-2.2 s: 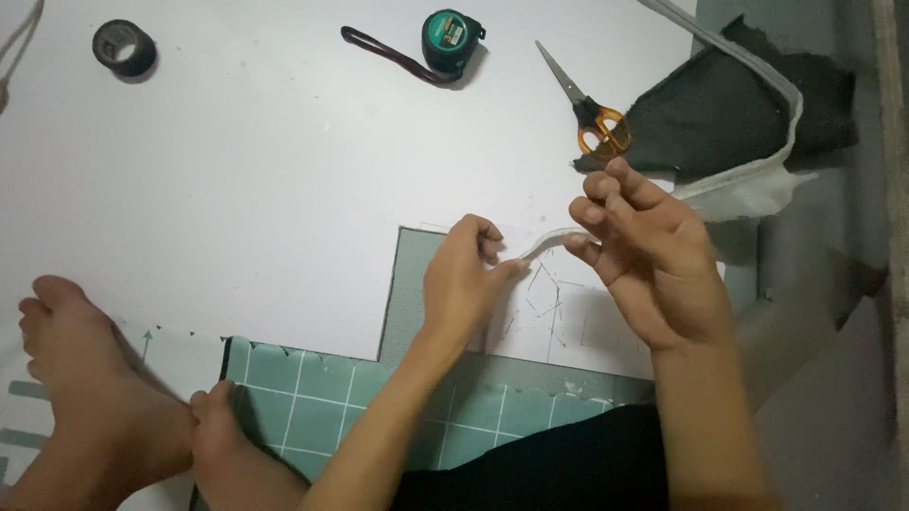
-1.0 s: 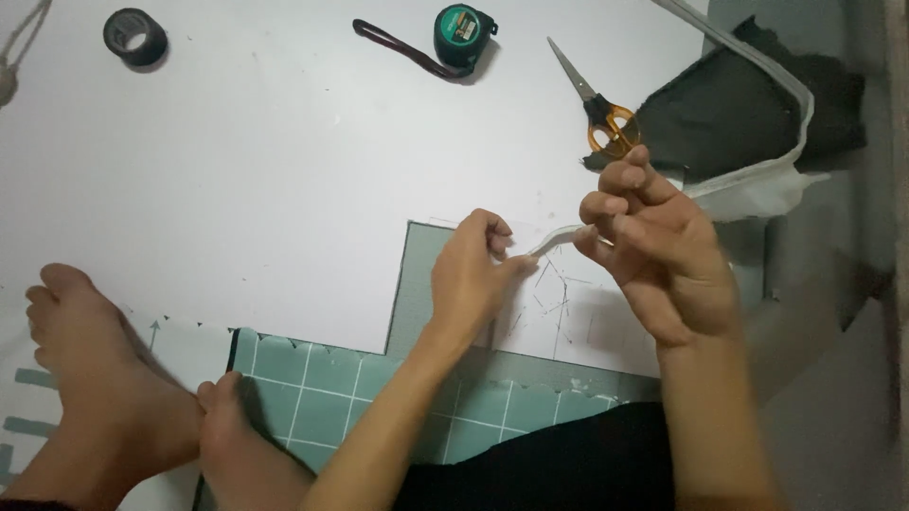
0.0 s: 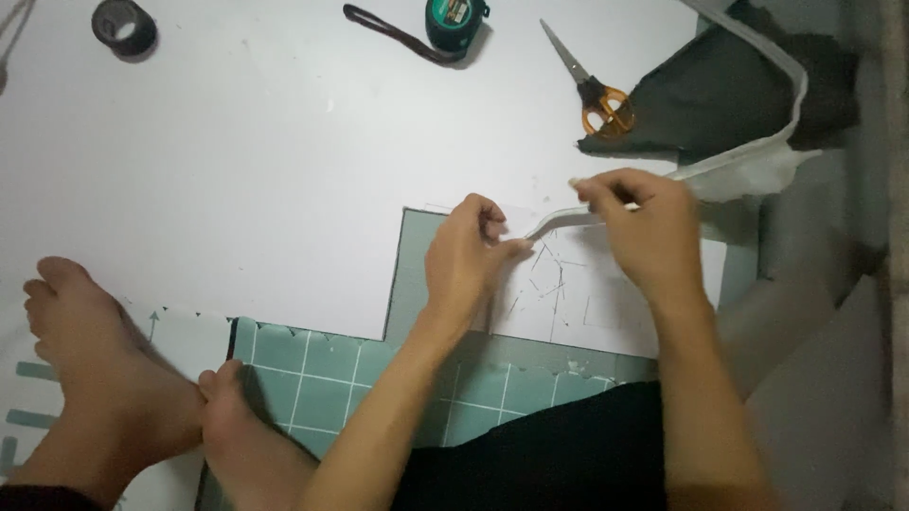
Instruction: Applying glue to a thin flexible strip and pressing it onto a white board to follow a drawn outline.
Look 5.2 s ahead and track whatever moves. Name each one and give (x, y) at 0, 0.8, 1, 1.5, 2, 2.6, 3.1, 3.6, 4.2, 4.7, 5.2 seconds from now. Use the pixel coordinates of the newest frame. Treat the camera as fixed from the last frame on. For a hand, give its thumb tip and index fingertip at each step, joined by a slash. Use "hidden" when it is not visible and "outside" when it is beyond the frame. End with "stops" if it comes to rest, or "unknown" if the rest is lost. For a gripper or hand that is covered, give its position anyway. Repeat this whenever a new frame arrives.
long white flexible LED strip: (693, 170) (674, 182) (680, 181) (678, 190) (663, 212) (651, 220) (609, 215) (605, 221) (600, 226) (612, 219) (619, 218)
small white board with drawn outline: (596, 284) (596, 284) (596, 284) (606, 292) (601, 321) (583, 322) (549, 324) (547, 325) (541, 324) (552, 319) (553, 312)
left hand: (523, 250)/(501, 223) (511, 254)/(504, 230) (508, 243)/(495, 222) (516, 283)/(487, 248) (519, 317)/(476, 264) (489, 306)/(448, 257) (440, 293)/(423, 263) (439, 294)/(427, 270) (439, 281)/(441, 260) (445, 279)/(448, 253) (469, 256)/(476, 233)
right hand: (583, 184)/(586, 189) (543, 235)/(552, 249) (556, 240)/(563, 252) (681, 240)/(721, 239) (676, 266)/(712, 263) (689, 262)/(694, 268) (652, 263)/(653, 265) (650, 264)/(656, 268) (641, 268)/(652, 277) (650, 266)/(661, 274) (646, 266)/(652, 277)

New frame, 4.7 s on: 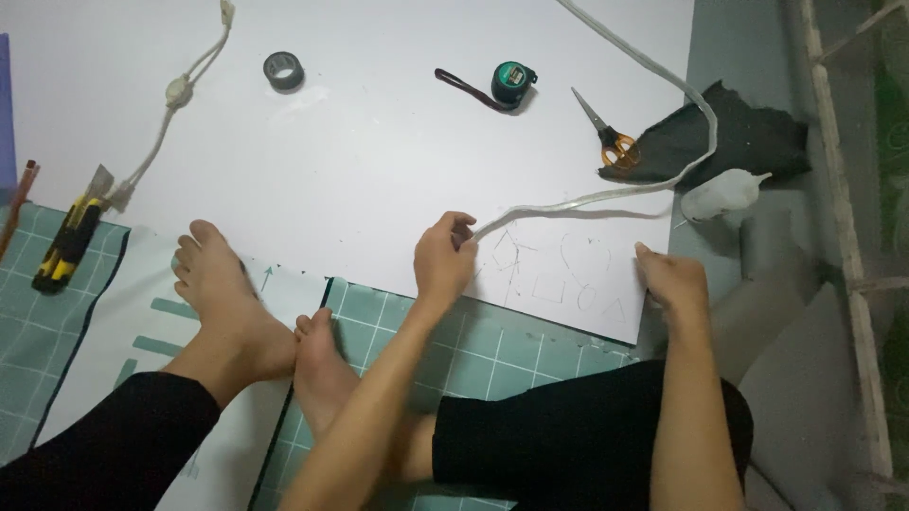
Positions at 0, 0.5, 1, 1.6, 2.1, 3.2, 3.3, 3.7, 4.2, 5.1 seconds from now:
long white flexible LED strip: (604, 196) (610, 198) (608, 205) (611, 203) (602, 200) (587, 191) (583, 194) (563, 220) (581, 205) (605, 214)
left hand: (470, 248)/(473, 227) (490, 231)/(497, 212) (494, 233)/(498, 220) (490, 234)/(486, 229) (468, 276)/(469, 251) (449, 272)/(421, 207) (379, 213)/(333, 175) (299, 187)/(232, 174) (575, 462)/(564, 450) (485, 268)/(483, 253)
right hand: (641, 251)/(652, 263) (639, 253)/(645, 266) (641, 252)/(646, 254) (581, 228)/(569, 205) (474, 270)/(470, 234) (471, 257)/(465, 224) (474, 252)/(468, 222) (500, 246)/(497, 219) (520, 252)/(528, 242) (529, 240)/(526, 214)

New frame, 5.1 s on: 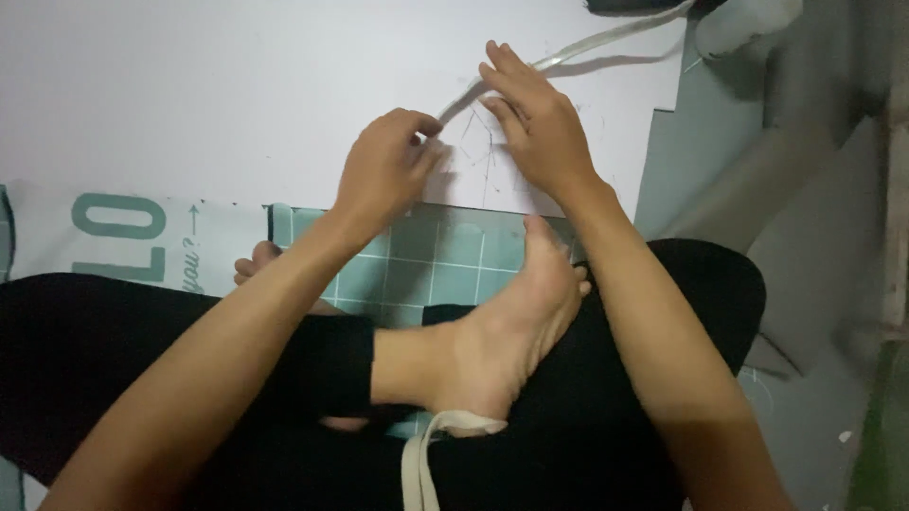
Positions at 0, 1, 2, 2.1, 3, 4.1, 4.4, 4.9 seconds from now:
long white flexible LED strip: (582, 47) (592, 49) (586, 43) (587, 43) (577, 53) (555, 59) stops
white plastic glue bottle: (747, 20) (747, 20) (747, 20) (747, 20) (747, 20) (595, 75) (548, 121) (521, 136)
left hand: (439, 150)/(434, 131) (432, 145)/(430, 132) (427, 151)/(423, 124) (426, 151)/(423, 121) (425, 135)/(427, 119) (417, 110)/(413, 97) stops
right hand: (489, 104)/(480, 67) (709, 336)/(701, 313) (560, 89)/(559, 106) (552, 99)/(547, 113) (708, 92)/(702, 88) (560, 102)/(625, 44) (531, 152)/(558, 93) (522, 168)/(531, 110)

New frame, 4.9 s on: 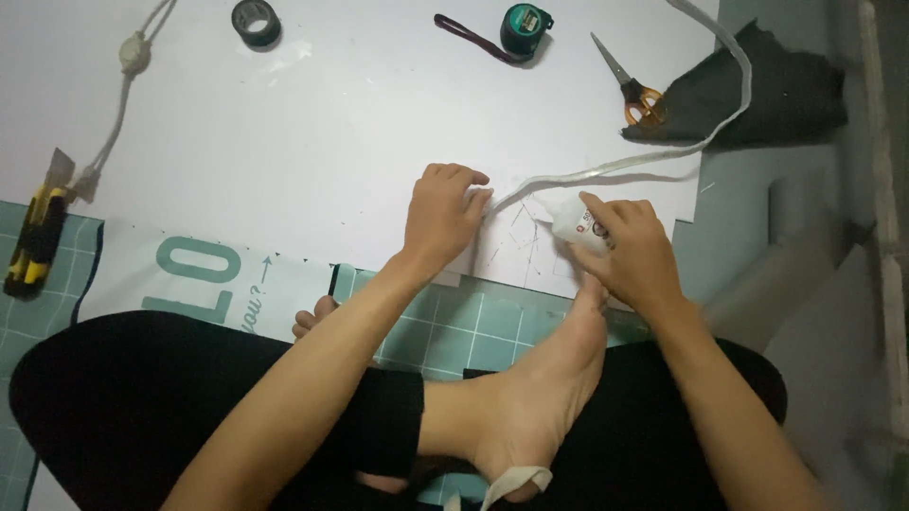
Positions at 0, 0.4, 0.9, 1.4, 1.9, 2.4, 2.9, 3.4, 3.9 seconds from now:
long white flexible LED strip: (616, 166) (618, 165) (620, 165) (621, 165) (625, 166) (619, 170) (626, 154) (635, 152) (653, 148)
white plastic glue bottle: (577, 221) (571, 223) (567, 223) (565, 223) (567, 224) (655, 196) (772, 187) stops
left hand: (485, 191)/(486, 182) (486, 191)/(485, 182) (488, 191)/(486, 183) (488, 190)/(487, 184) (489, 191)/(488, 185) (489, 197)/(490, 188) (489, 211)/(489, 197) (487, 216)/(486, 203) (497, 213)/(500, 196)
right hand: (570, 248)/(584, 199) (562, 246)/(577, 202) (560, 244)/(574, 202) (560, 244)/(570, 203) (556, 247)/(573, 205) (628, 214)/(677, 177) (736, 195)/(786, 185) (727, 234)/(742, 241) (598, 184)/(606, 185)

